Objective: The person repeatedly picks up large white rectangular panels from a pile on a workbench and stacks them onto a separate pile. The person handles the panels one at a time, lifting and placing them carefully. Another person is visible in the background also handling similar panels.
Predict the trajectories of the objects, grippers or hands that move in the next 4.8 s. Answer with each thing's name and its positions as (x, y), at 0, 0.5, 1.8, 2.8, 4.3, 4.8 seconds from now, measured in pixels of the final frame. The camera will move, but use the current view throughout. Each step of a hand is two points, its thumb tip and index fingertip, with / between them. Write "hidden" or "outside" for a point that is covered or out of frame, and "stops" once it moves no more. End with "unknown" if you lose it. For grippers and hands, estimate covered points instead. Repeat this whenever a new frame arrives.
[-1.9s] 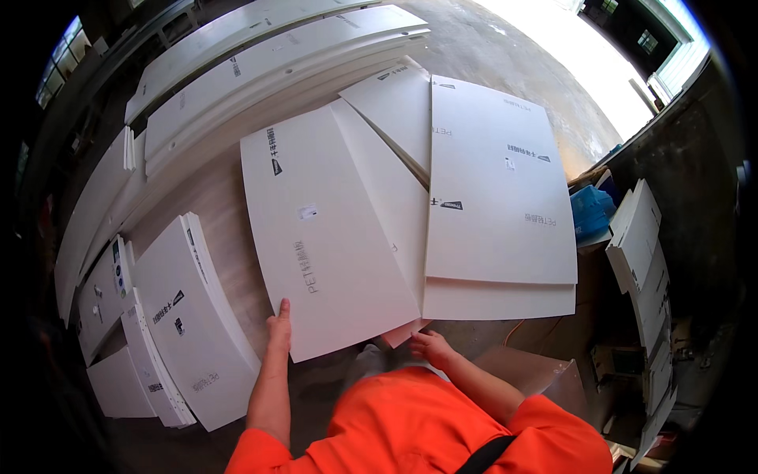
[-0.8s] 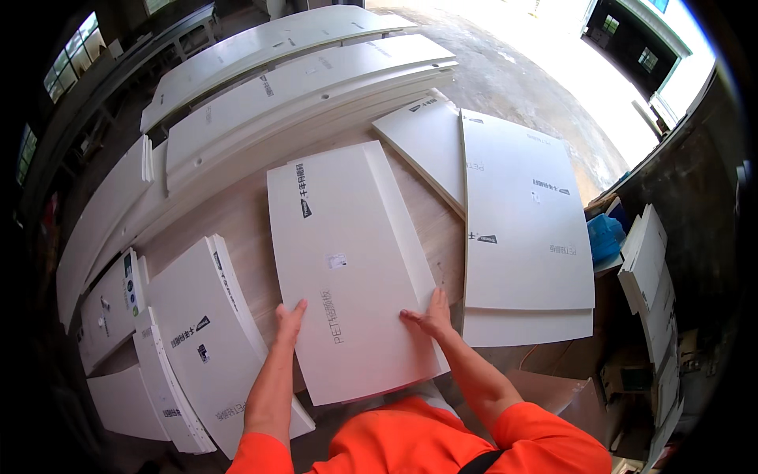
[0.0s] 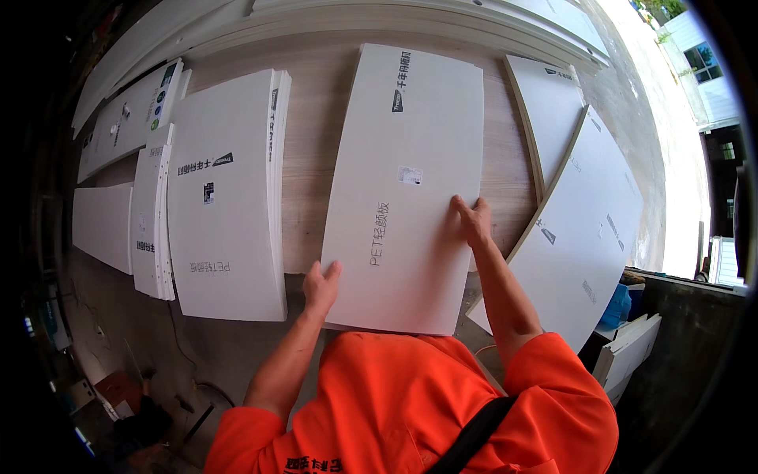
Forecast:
stack of white panels: (405, 196) (348, 194) (364, 199) stops
pair of wide white panels: (578, 237) (578, 237) (578, 237) (568, 247) (400, 202) (409, 209)
stack of narrow white panels: (545, 113) (545, 113) (545, 113) (545, 113) (545, 113) (545, 191)
left hand: (337, 267)/(328, 273) (286, 335)/(282, 330) (331, 302)/(330, 293) (511, 256)/(482, 265) (347, 333)/(321, 324) (536, 319)/(531, 305)
right hand: (456, 203)/(464, 208) (413, 186)/(423, 189) (551, 290)/(553, 289) (585, 321)/(571, 325) (520, 259)/(511, 264) (590, 272)/(592, 277)

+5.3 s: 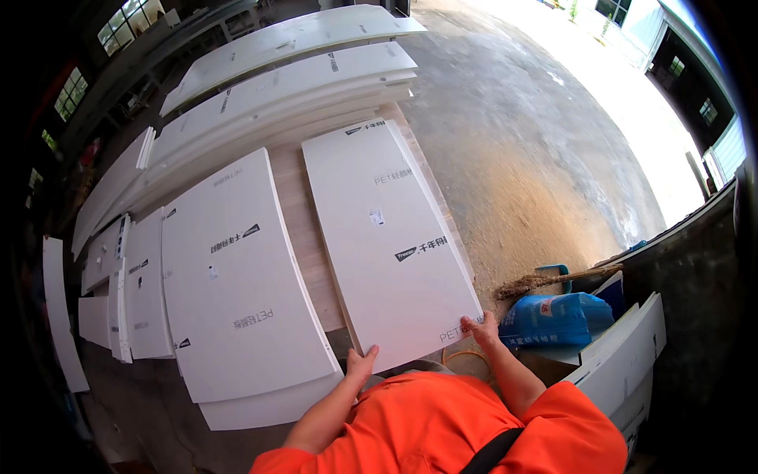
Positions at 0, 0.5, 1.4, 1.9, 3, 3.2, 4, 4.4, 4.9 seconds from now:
pair of wide white panels: (237, 284) (237, 284) (237, 284) (237, 284) (251, 280) (257, 284) (364, 245) (370, 234) (354, 225)
left hand: (380, 345)/(364, 349) (385, 372)/(349, 349) (377, 370)/(351, 350) (389, 360)/(379, 348) (211, 363)/(231, 365) (210, 354)/(221, 357) (291, 310)/(294, 320) (322, 327)/(320, 332) (276, 370)/(281, 378)
right hand: (464, 317)/(478, 312) (469, 302)/(466, 313) (467, 304)/(468, 314) (476, 283)/(488, 277) (364, 291)/(367, 281) (365, 293)/(377, 306) (477, 277)/(479, 287) (469, 268)/(496, 254) (393, 299)/(414, 278)

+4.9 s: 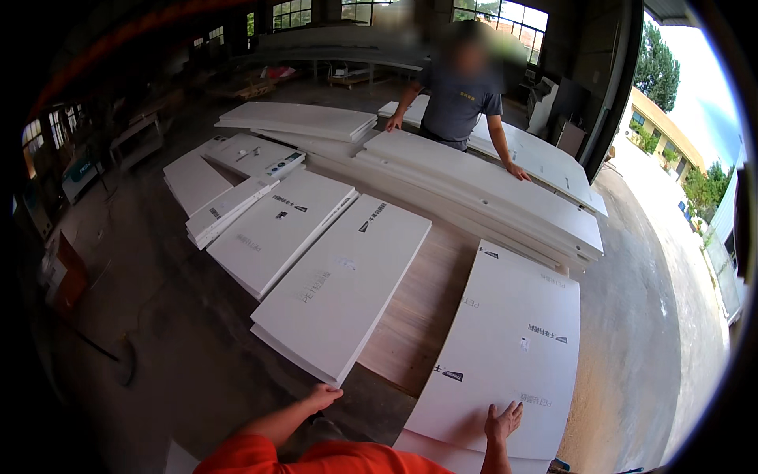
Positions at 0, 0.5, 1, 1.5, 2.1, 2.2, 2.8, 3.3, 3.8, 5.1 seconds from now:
small glue tube: (257, 150) (257, 150) (257, 150) (257, 150) (257, 150) (256, 150) (224, 172) stops
left hand: (343, 391)/(337, 398) (246, 365)/(250, 371) (158, 287)/(163, 290) (150, 304)/(150, 308) (164, 168)/(165, 170) (173, 161)/(174, 163) (216, 162)/(214, 166) (218, 158)/(217, 166) stops
right hand: (492, 409)/(515, 403) (315, 330)/(335, 311) (256, 257)/(271, 245) (208, 197)/(219, 188) (249, 162)/(260, 158) (256, 158)/(268, 153) (260, 166)/(274, 165) (275, 174)/(277, 187) (267, 177)/(273, 188) (248, 181)/(253, 184)

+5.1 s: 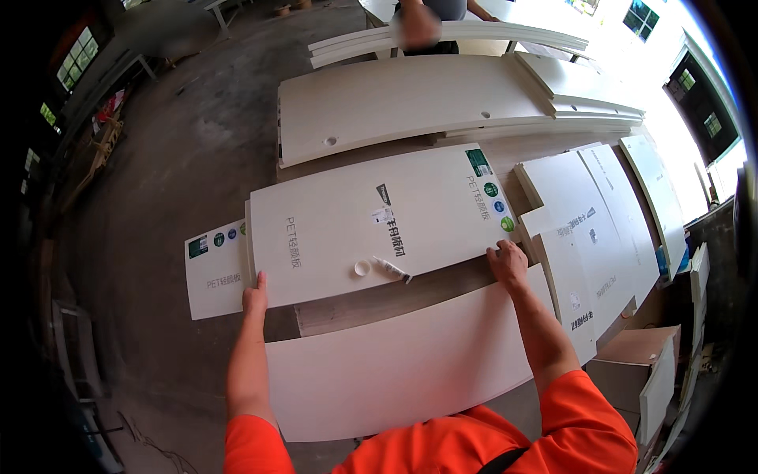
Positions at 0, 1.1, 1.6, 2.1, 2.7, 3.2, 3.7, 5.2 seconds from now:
white panel with green logos: (381, 223) (385, 222) (390, 223) (385, 220) (381, 219) (361, 229) (410, 255) (608, 233)
left hand: (261, 272)/(257, 291) (252, 269)/(254, 283) (251, 269)/(255, 284) (272, 277)/(252, 274) (264, 289)/(254, 293) (225, 284)/(227, 296) (191, 295)/(195, 298) (598, 206)/(589, 197)
right hand: (490, 250)/(499, 245) (446, 254)/(450, 245) (473, 250)/(491, 232) (507, 349)/(529, 332) (481, 215)/(503, 206) (458, 223)/(480, 220) (539, 257)/(539, 271) (634, 306)/(633, 310)

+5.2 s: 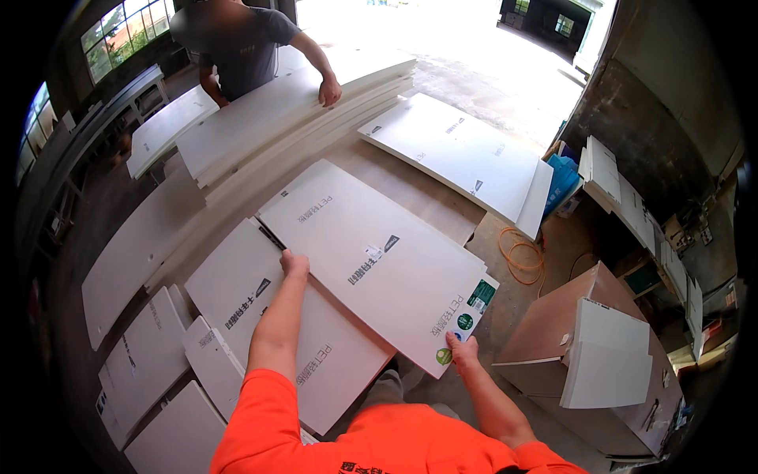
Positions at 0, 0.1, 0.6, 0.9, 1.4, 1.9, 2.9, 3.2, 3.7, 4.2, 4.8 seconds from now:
white panel with green logos: (373, 258) (370, 251) (366, 253) (366, 250) (374, 244) (368, 251) (377, 244) (364, 252) (322, 306) (287, 312) (287, 312)
left hand: (309, 254)/(297, 250) (326, 263)/(304, 253) (379, 298)/(344, 287) (395, 304)/(360, 301) (395, 396)/(385, 386) (443, 373)/(421, 366) (408, 302)/(411, 308) (392, 317)/(388, 321) (354, 380)/(350, 377) (296, 435)/(288, 432) (151, 390)/(153, 389)
right hand: (450, 333)/(456, 334) (443, 319)/(448, 320) (456, 302)/(459, 310) (454, 298)/(454, 306) (454, 296)/(450, 303) (468, 267)/(482, 258) (466, 233)/(468, 246) (416, 226)/(415, 242) (369, 263)/(384, 268) (317, 289)/(323, 272) (194, 382)/(189, 363)

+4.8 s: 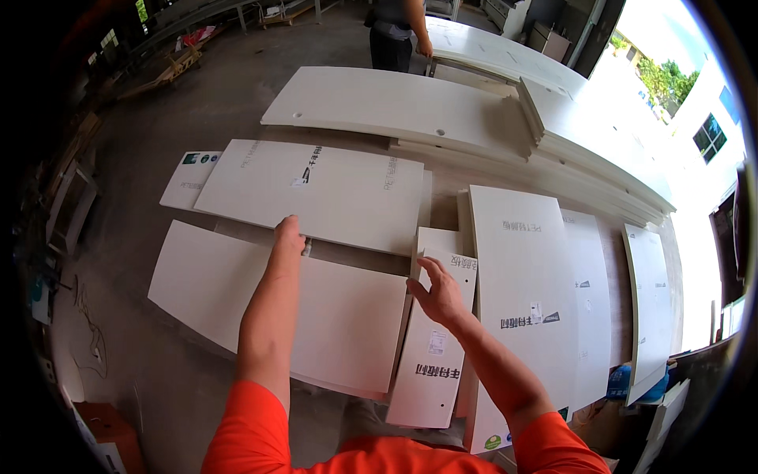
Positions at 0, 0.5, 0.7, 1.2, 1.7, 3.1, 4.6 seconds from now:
white panel with black lettering: (310, 192) (308, 191) (304, 187) (298, 193) (519, 274) (586, 317) (576, 312)
left hand: (295, 216)/(296, 215) (288, 219)/(289, 222) (277, 211)/(279, 214) (239, 217)/(242, 218) (450, 280)/(448, 267) (565, 417)/(573, 387) (531, 401)/(526, 395)
right hand: (412, 282)/(422, 261) (379, 240)/(406, 231) (380, 231)/(414, 219) (385, 224)/(392, 236) (563, 386)/(557, 380) (586, 389)/(589, 395) (587, 379)/(579, 379)

